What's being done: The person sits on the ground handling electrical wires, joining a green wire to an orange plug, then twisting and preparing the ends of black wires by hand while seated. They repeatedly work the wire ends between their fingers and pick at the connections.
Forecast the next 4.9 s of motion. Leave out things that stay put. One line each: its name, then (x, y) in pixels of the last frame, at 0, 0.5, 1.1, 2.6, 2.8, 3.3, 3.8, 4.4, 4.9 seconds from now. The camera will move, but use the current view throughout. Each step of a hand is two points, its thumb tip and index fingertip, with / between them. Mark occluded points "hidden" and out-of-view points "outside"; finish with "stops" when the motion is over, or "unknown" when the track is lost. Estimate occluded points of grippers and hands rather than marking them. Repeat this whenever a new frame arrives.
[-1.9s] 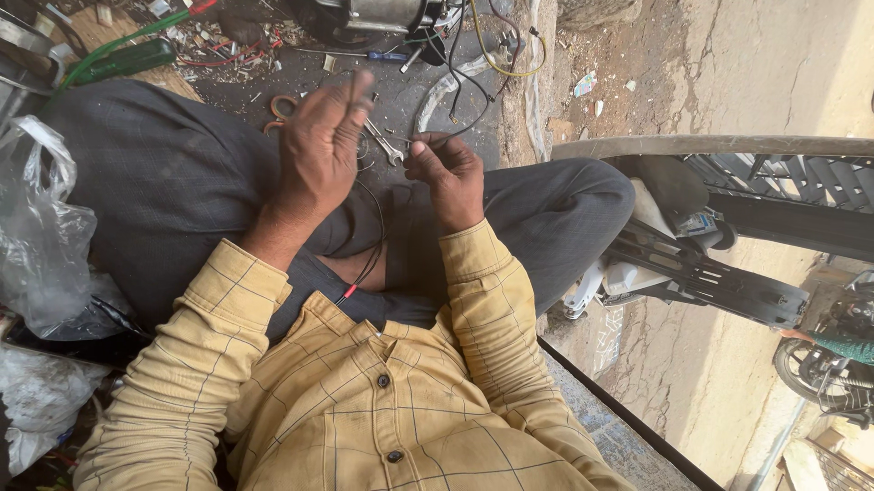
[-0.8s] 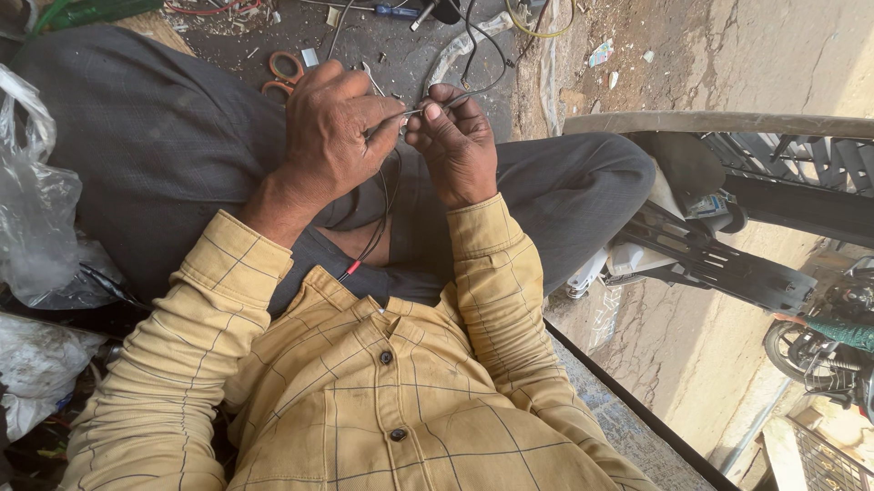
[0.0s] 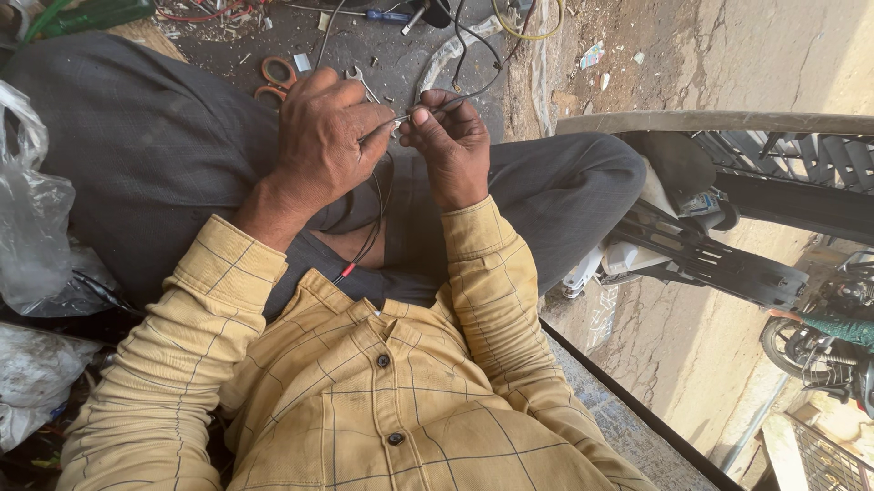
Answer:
thin black wire: (418, 113) (415, 128) (413, 108) (367, 62) (387, 114) (418, 121) (428, 118) (418, 121) (446, 173)
left hand: (389, 126)/(387, 119) (398, 132)/(394, 129) (394, 126)/(402, 101) (368, 80)/(359, 53) (370, 90)/(366, 77) (408, 120)/(406, 108) (414, 139)/(430, 110) (413, 129)/(413, 117) (415, 125)/(412, 112)
right hand: (421, 113)/(425, 98) (419, 125)/(422, 111) (425, 145)/(418, 124) (442, 122)/(428, 118) (458, 120)/(447, 120) (404, 149)/(404, 126) (428, 135)/(427, 118) (438, 149)/(432, 156) (508, 168)/(491, 161)

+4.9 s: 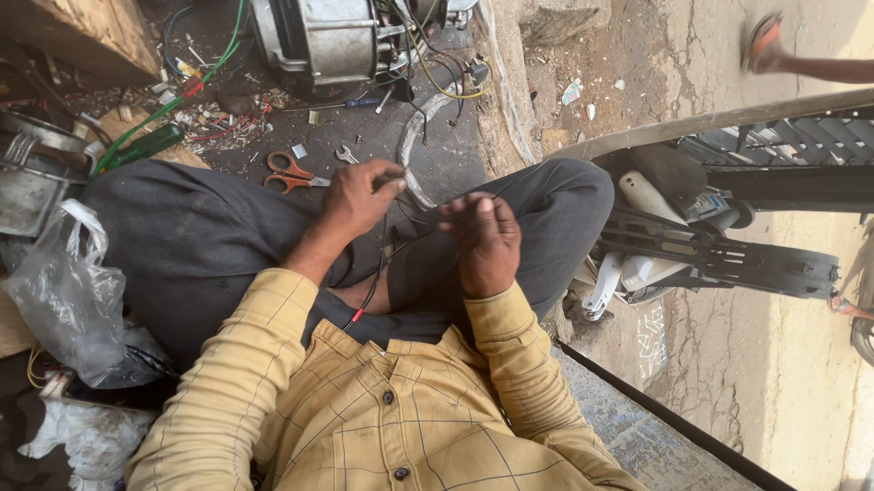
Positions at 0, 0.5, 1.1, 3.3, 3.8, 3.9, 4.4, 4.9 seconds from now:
thin black wire: (434, 218) (487, 180) (480, 181) (481, 183) (479, 182) (479, 184) (424, 201) (359, 162)
left hand: (402, 183)/(398, 173) (402, 166)/(396, 162) (367, 151)/(344, 132) unknown
right hand: (486, 204)/(469, 200) (528, 145)/(513, 135) (518, 147)/(502, 138) (514, 148)/(499, 142) (514, 149)/(498, 143) (514, 148)/(499, 143) (456, 179)/(441, 175) (377, 174)/(363, 158)

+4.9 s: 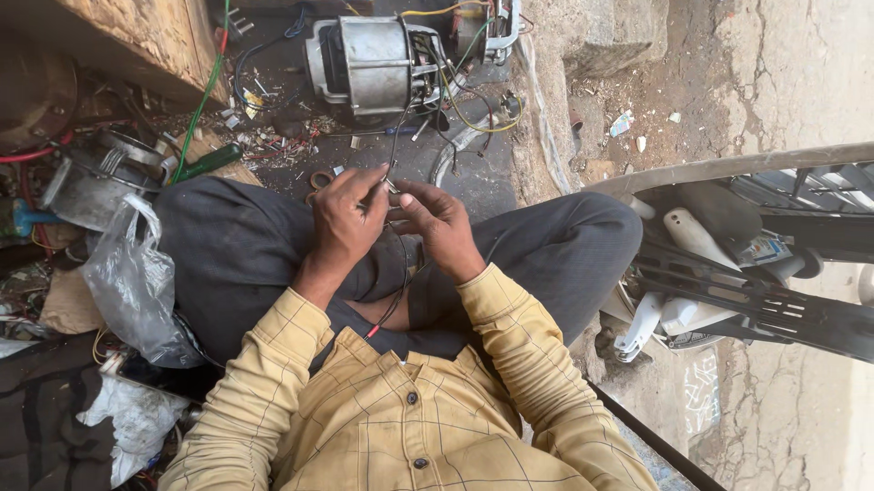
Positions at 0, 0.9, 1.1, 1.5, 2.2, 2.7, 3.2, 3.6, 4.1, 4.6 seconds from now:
thin black wire: (391, 188) (397, 189) (399, 194) (374, 188) (399, 215) (400, 218) (405, 212) (405, 211) (407, 208) (388, 307)
left hand: (382, 184)/(384, 165) (392, 186)/(393, 166) (390, 199)/(391, 182) (372, 186)/(368, 178) (411, 209)/(407, 205) (413, 212)/(409, 207) (417, 206)/(412, 202) (418, 206)/(412, 201) (425, 202)/(423, 192) (468, 164)/(463, 157)
right hand: (407, 200)/(396, 184) (408, 200)/(400, 191) (413, 198)/(402, 189) (390, 222)/(391, 212) (377, 278)/(384, 273) (374, 277)/(382, 271) (376, 274)/(382, 268) (377, 274)/(385, 270) (376, 276)/(384, 269) (382, 274)/(379, 253)

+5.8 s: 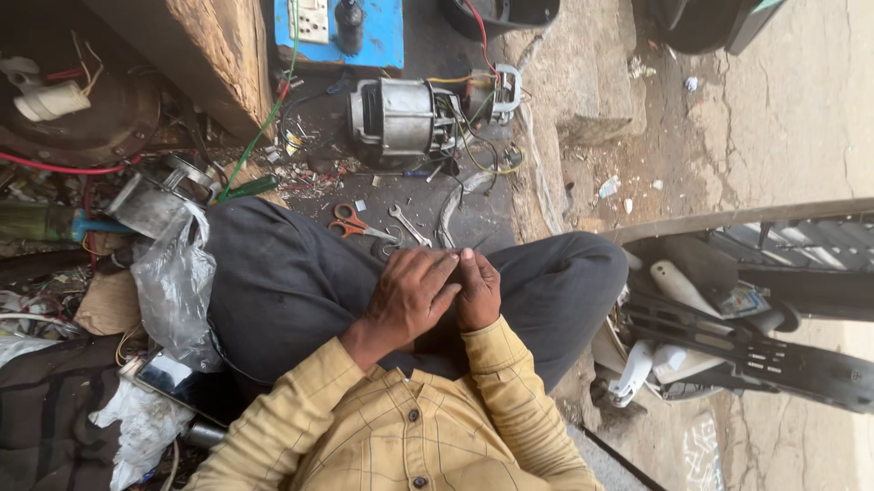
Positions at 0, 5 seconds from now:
left hand: (455, 282)/(454, 256) (398, 149)/(394, 136)

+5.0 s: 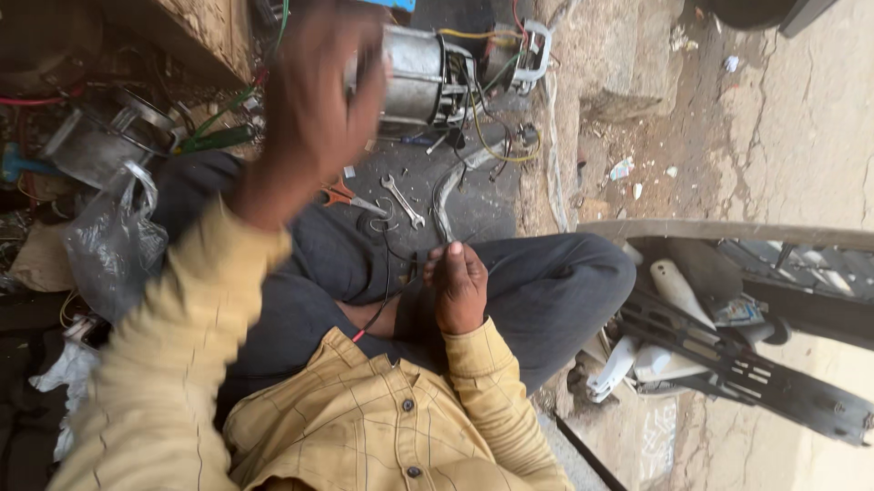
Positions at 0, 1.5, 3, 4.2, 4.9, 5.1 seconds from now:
thin black wire: (412, 261) (395, 221) (389, 219) (392, 237) (396, 230) (396, 230)
yellow motor wire: (498, 157) (498, 157) (498, 157) (498, 157) (483, 167) (485, 168)
left hand: (393, 125)/(389, 109) (403, 224)/(404, 214) (395, 221)/(396, 209) (391, 230)/(390, 221) stops
right hand: (458, 247)/(436, 257) (462, 249)/(461, 243) (553, 170)/(579, 152) (412, 297)/(419, 290) (521, 157)/(511, 172) (522, 162)/(518, 173)

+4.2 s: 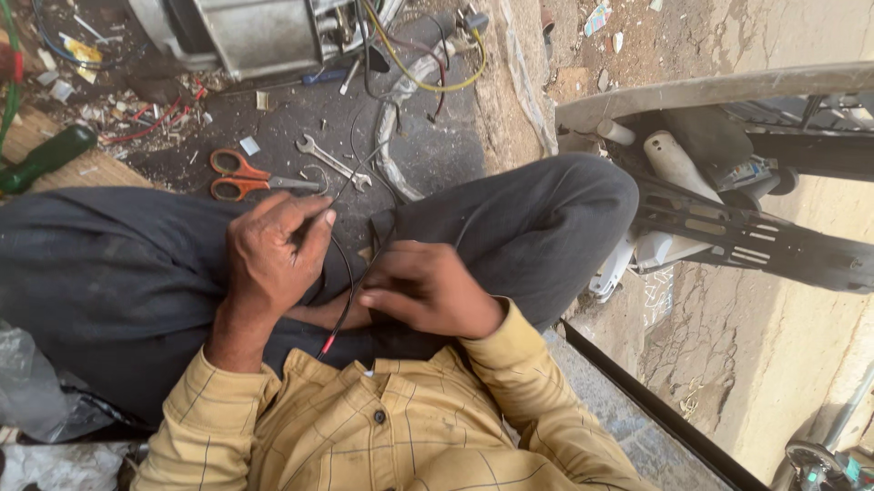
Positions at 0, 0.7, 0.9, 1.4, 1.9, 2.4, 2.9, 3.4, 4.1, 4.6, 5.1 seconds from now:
yellow motor wire: (434, 87) (420, 93) (423, 91) (446, 72) (444, 60) (433, 86) (432, 80) (441, 89) stops
left hand: (327, 210)/(323, 199) (329, 215)/(326, 196) (329, 215)/(326, 197) (327, 221)/(324, 202) (326, 221)/(324, 201) (327, 225)/(325, 202) (328, 224)/(324, 202) (324, 215)/(322, 201) (327, 215)/(322, 210) (332, 209)/(329, 202) (341, 198)/(334, 194)
right hand: (377, 291)/(383, 279) (469, 67)/(461, 88) (472, 74)/(470, 89) (501, 101)/(500, 101) (512, 85)/(515, 79) (504, 92)/(504, 79) (509, 89)/(508, 76) (524, 83)/(525, 61) (669, 124)/(649, 113) (647, 111)/(631, 114) (578, 289)/(562, 288)

